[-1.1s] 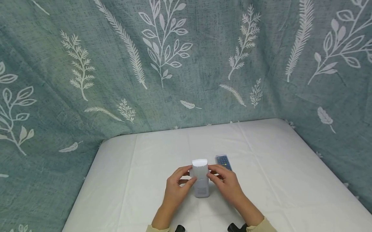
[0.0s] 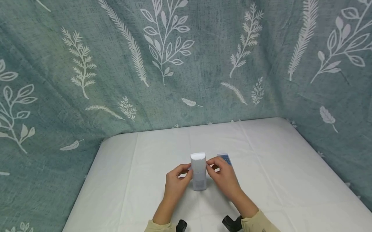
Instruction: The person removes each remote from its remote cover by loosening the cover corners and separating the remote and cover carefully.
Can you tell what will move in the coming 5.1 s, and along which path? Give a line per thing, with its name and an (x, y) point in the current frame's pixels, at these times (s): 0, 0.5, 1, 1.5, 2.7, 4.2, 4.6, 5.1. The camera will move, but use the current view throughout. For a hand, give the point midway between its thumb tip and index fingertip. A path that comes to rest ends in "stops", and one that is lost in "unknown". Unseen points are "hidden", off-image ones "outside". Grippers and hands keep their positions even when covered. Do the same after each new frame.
left hand: (196, 166) (196, 168) (196, 169) (196, 170) (195, 171) (196, 174) (196, 175) (195, 179)
right hand: (210, 164) (212, 165) (213, 168) (211, 168) (210, 166) (211, 170) (210, 171) (211, 177)

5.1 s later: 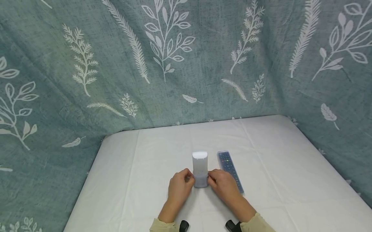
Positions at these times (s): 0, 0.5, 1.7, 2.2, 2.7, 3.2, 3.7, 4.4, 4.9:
translucent silicone remote cover: (201, 182) (201, 182) (200, 182) (199, 182) (187, 174) (177, 164) (180, 162) (187, 163) (190, 168)
left hand: (196, 175) (196, 179) (200, 173) (204, 171) (198, 166) (193, 165) (196, 165) (186, 153) (190, 157)
right hand: (212, 173) (212, 176) (211, 177) (208, 174) (213, 156) (214, 159) (209, 166) (214, 165) (215, 168)

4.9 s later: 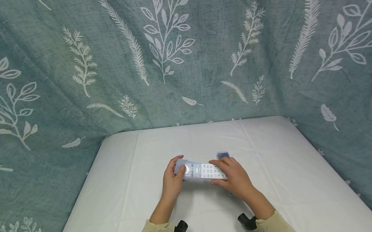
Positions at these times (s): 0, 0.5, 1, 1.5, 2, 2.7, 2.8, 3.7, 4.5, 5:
white remote control: (204, 171) (203, 171) (202, 171) (203, 170) (205, 169) (209, 171) (210, 171) (229, 166) (225, 164) (217, 164)
translucent silicone remote cover: (188, 169) (187, 170) (186, 171) (185, 170) (185, 169) (182, 170) (181, 170) (162, 168) (167, 168) (168, 170)
left hand: (189, 159) (185, 160) (184, 160) (182, 159) (181, 159) (178, 160) (177, 160) (159, 159) (161, 158) (163, 158)
right hand: (214, 170) (212, 169) (211, 170) (213, 169) (215, 168) (218, 169) (218, 169) (235, 165) (233, 163) (228, 164)

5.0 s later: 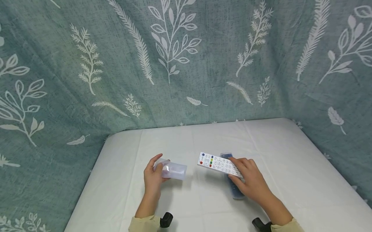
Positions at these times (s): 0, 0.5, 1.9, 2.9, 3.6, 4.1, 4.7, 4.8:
white remote control: (221, 165) (216, 163) (194, 167) (189, 174) (190, 174) (188, 167) stops
left hand: (167, 158) (175, 158) (184, 171) (182, 176) (182, 171) (182, 172) (179, 166) (178, 165)
right hand: (232, 165) (227, 164) (204, 166) (196, 174) (197, 174) (194, 172) (192, 166) (192, 166)

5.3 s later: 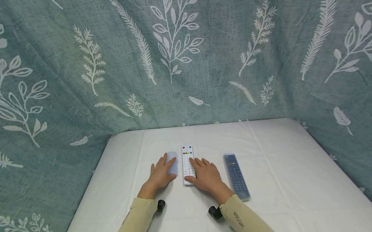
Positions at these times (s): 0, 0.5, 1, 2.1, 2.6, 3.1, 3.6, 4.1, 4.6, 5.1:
black remote in translucent cover: (236, 176) (236, 176) (236, 176) (235, 175) (235, 176) (235, 176) (234, 176) (228, 174) (215, 170) (206, 169)
left hand: (180, 166) (179, 164) (177, 164) (205, 155) (224, 166) (233, 174) (232, 174) (226, 168) (214, 163) (205, 161)
right hand: (192, 166) (193, 165) (199, 165) (236, 164) (240, 167) (240, 168) (240, 166) (235, 163) (223, 159) (215, 160)

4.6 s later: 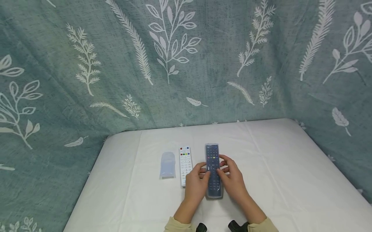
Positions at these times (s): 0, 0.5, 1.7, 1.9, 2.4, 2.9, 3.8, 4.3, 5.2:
black remote in translucent cover: (213, 171) (204, 171) (205, 173) (205, 173) (208, 168) (204, 175) (205, 178) (206, 176) (205, 174)
left hand: (212, 165) (202, 163) (205, 167) (205, 168) (200, 163) (203, 160) stops
right hand: (221, 160) (213, 161) (213, 168) (214, 168) (217, 166) (214, 171) (219, 165) (213, 156) (210, 158)

